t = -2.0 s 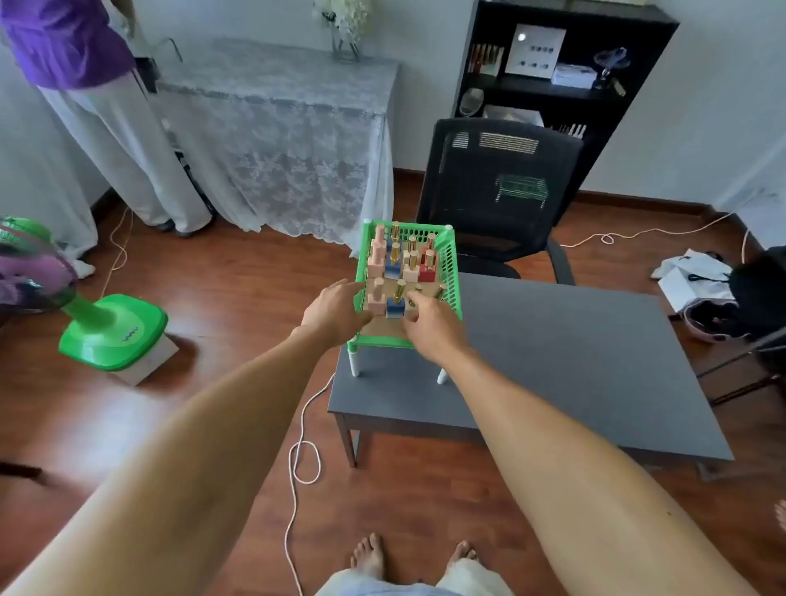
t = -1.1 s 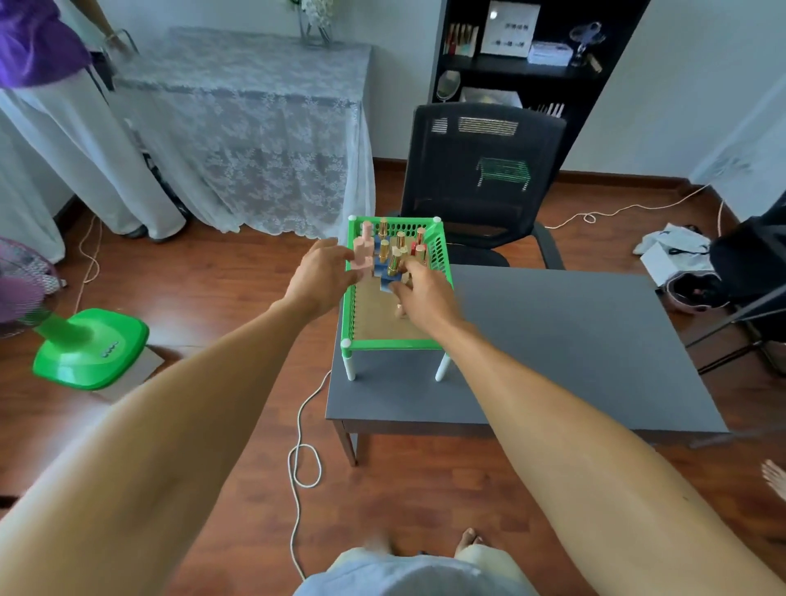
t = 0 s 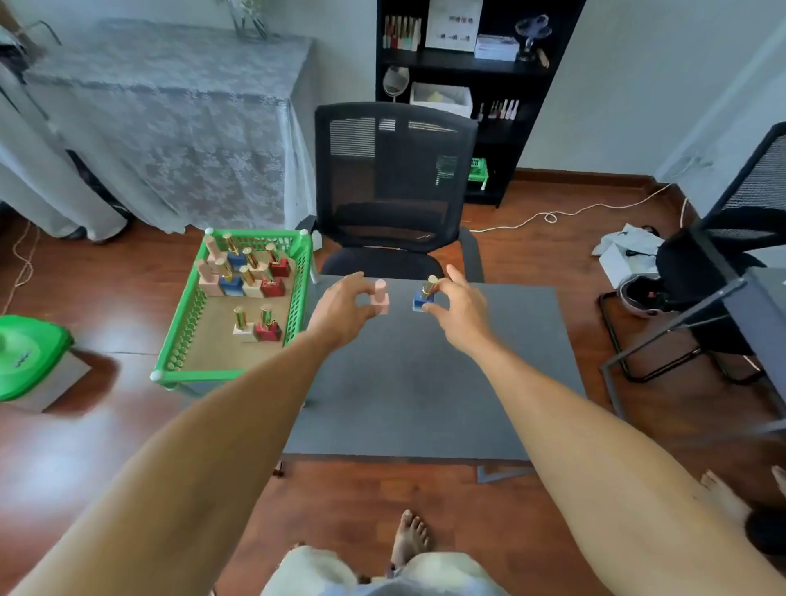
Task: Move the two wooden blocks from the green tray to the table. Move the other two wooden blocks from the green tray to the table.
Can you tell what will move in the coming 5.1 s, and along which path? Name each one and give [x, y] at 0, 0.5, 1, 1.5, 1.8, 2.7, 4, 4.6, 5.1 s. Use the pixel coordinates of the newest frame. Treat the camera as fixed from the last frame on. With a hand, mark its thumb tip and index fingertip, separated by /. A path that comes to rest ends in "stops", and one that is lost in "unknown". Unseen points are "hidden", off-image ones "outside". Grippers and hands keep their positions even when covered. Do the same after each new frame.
pink nail polish bottle: [379, 297] [383, 339] stops
blue nail polish bottle: [424, 296] [411, 338] [407, 344] stops
white nail polish bottle: [243, 328] [243, 328] [243, 328] [243, 328] [243, 328] [243, 328] [237, 293] [351, 283] [450, 308]
red nail polish bottle: [267, 328] [267, 328] [267, 328] [267, 328] [267, 328] [267, 328] [286, 293] [409, 286] [494, 308]
left hand: [382, 309]/[377, 293] [382, 347]/[380, 334] [377, 351]/[378, 339] [384, 332]/[365, 294] [386, 291]/[363, 247] [220, 340]/[209, 289] [238, 311]/[236, 288] [351, 294]/[349, 273] [453, 317]/[446, 300]
right hand: [428, 305]/[428, 300] [413, 346]/[414, 341] [410, 352]/[411, 347] [413, 320]/[429, 295] [411, 285]/[426, 260] [266, 331]/[288, 306] [281, 306]/[285, 294] [407, 298]/[409, 284] [495, 320]/[493, 307]

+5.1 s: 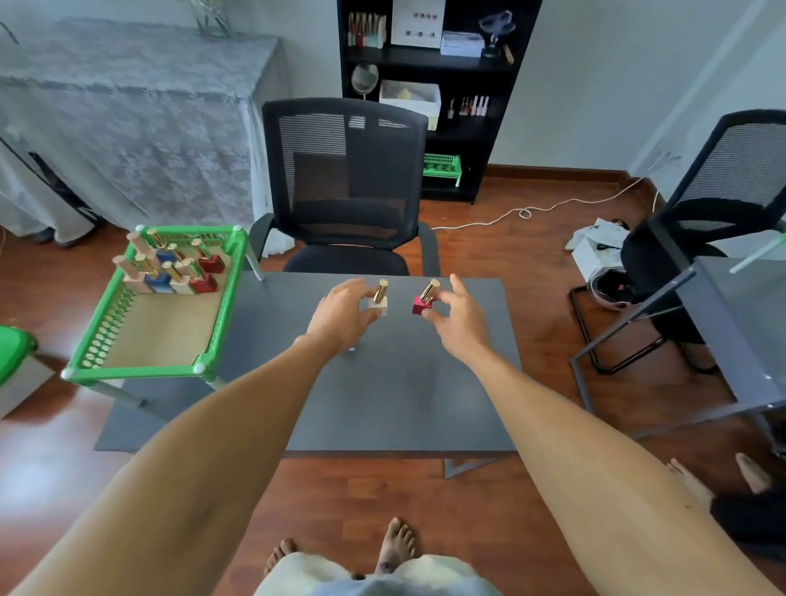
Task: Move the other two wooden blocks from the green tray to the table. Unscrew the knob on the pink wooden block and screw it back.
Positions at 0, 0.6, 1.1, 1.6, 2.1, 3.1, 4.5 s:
white nail polish bottle: [378, 300] [402, 341] [393, 340] stops
red nail polish bottle: [424, 300] [432, 341] stops
left hand: [379, 309]/[375, 293] [402, 348]/[402, 341] [390, 347]/[392, 340] [389, 359]/[379, 337] [331, 377]/[320, 354] [299, 386]/[284, 352] [300, 352]/[303, 342]
right hand: [424, 311]/[424, 299] [433, 354]/[430, 343] [434, 350]/[431, 343] [434, 359]/[451, 340] [391, 371]/[398, 365] [327, 354]/[327, 333] [303, 348]/[297, 344]

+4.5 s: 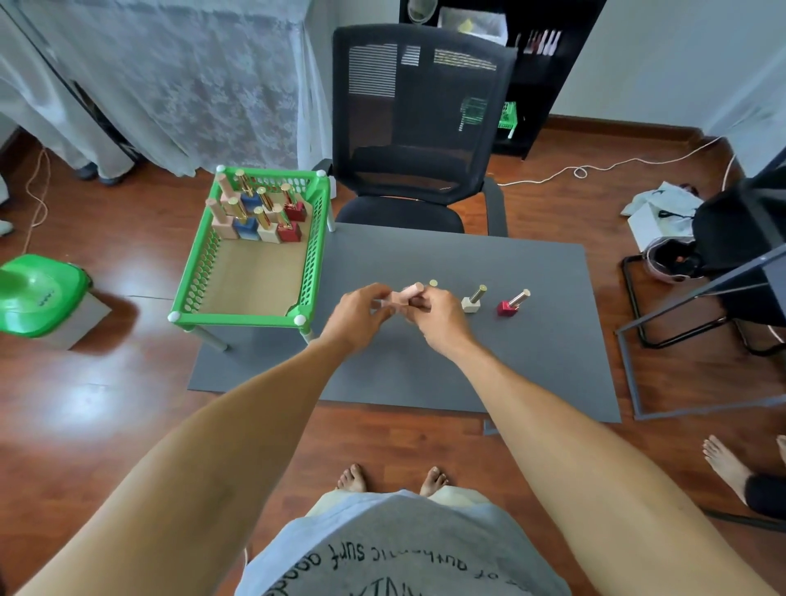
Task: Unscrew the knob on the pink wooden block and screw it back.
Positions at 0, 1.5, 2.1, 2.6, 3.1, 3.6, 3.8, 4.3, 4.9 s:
pink nail polish bottle: [403, 296] [385, 274] [385, 272] [384, 271] [388, 271] [389, 274] [390, 275] [393, 278] [397, 299]
left hand: [390, 309]/[392, 298] [382, 282]/[387, 274] [383, 280]/[385, 272] [382, 278]/[384, 271] [385, 277]/[387, 271] [387, 280]/[390, 279] [388, 280]/[390, 279] [390, 281]/[390, 275] [385, 339]/[350, 298]
right hand: [396, 305]/[393, 301] [411, 263]/[418, 258] [415, 256]/[422, 284] [415, 266]/[419, 275] [419, 275]/[416, 263] [416, 265]/[420, 278] [415, 265]/[419, 279] [412, 270]/[415, 277] [398, 287]/[403, 297]

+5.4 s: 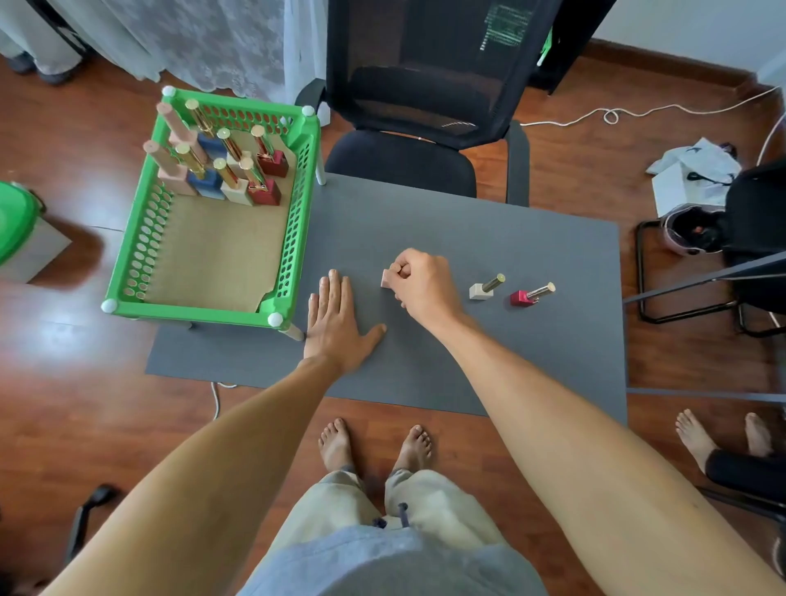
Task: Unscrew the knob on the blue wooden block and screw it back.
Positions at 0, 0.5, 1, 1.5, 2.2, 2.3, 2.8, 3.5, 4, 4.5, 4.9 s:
blue nail polish bottle: [428, 284] [428, 284] [430, 281] [425, 280] [395, 282] [394, 281] [390, 279] stops
left hand: [381, 323]/[340, 278] [380, 324]/[340, 279] [379, 325]/[340, 276] [376, 305]/[369, 283] [386, 301]/[391, 287] [383, 298]/[388, 287] [375, 291]/[381, 285] stops
right hand: [395, 273]/[399, 280] [436, 298]/[446, 281] [437, 292]/[433, 277] [433, 297]/[425, 285] [411, 302]/[415, 263] [415, 297]/[424, 258] [435, 278]/[429, 282] [433, 266]/[435, 265] [433, 276]/[436, 296] [429, 287]/[426, 279] [431, 270]/[434, 305]

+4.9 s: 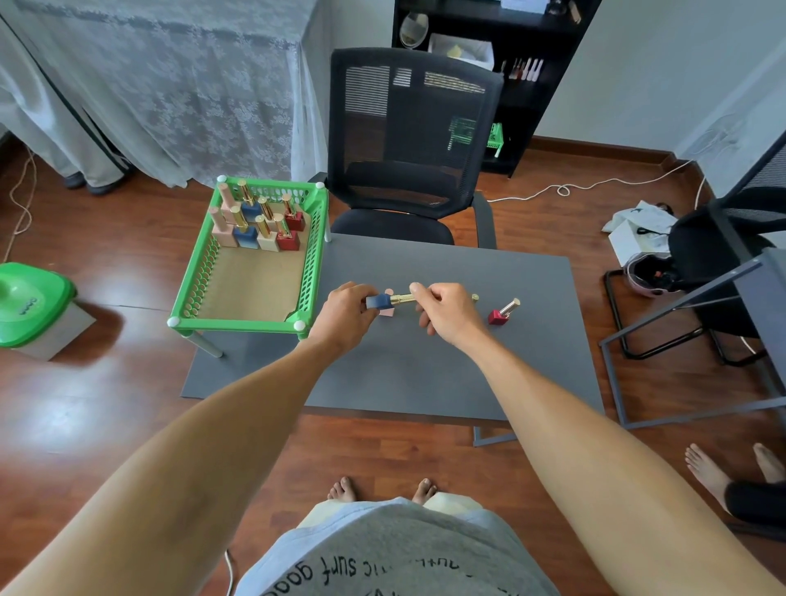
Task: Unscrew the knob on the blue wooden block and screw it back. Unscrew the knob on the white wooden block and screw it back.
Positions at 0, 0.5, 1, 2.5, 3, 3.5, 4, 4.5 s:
blue nail polish bottle: [384, 301] [385, 301] [393, 304] [418, 302] stops
white nail polish bottle: [474, 297] [474, 297] [474, 297] [474, 297] [474, 297] [464, 307] [440, 307] [418, 310]
left hand: [374, 308]/[377, 305] [377, 307]/[379, 303] [385, 310]/[388, 310] [392, 344]/[346, 310] [391, 344]/[346, 310] [391, 344]/[348, 308] [384, 336]/[377, 320] [409, 323]/[408, 313]
right hand: [417, 283]/[422, 313] [416, 291]/[418, 305] [423, 284]/[432, 312] [421, 298]/[424, 291] [465, 330]/[478, 315] [468, 325]/[465, 321] [446, 323]/[436, 317] [420, 320]/[409, 316]

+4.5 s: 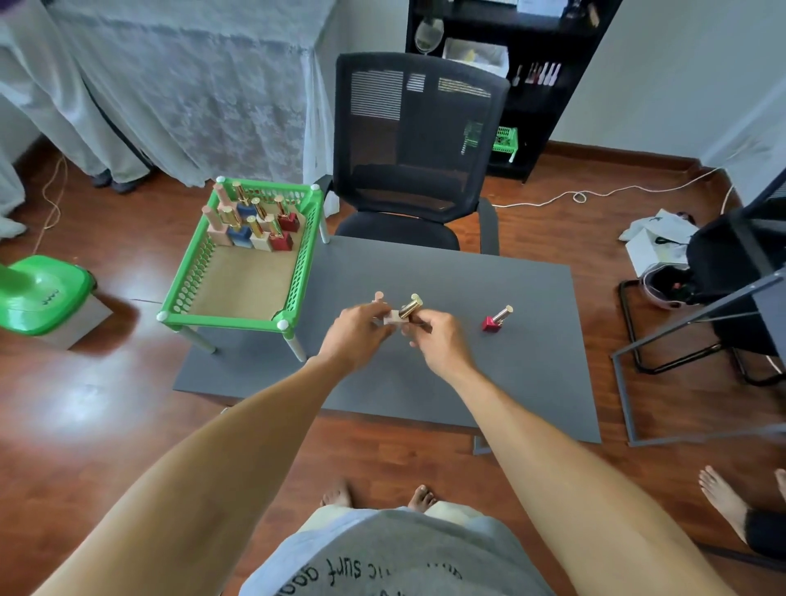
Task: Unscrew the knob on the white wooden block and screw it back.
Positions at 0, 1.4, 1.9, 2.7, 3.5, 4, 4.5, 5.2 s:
white nail polish bottle: [399, 313] [406, 318] [404, 317] [405, 315] [410, 322] [440, 333] [446, 314] [447, 314]
left hand: [393, 326]/[394, 317] [397, 325]/[402, 325] [395, 323]/[400, 324] [395, 322]/[400, 321] [402, 330]/[402, 329] [388, 351]/[363, 331] [387, 343]/[343, 311] [389, 342]/[344, 311]
right hand: [406, 324]/[394, 319] [435, 298]/[437, 322] [435, 304]/[443, 332] [425, 316]/[430, 309] [435, 323]/[436, 325] [451, 331]/[452, 334] [456, 312]/[454, 314] [461, 322]/[472, 312]

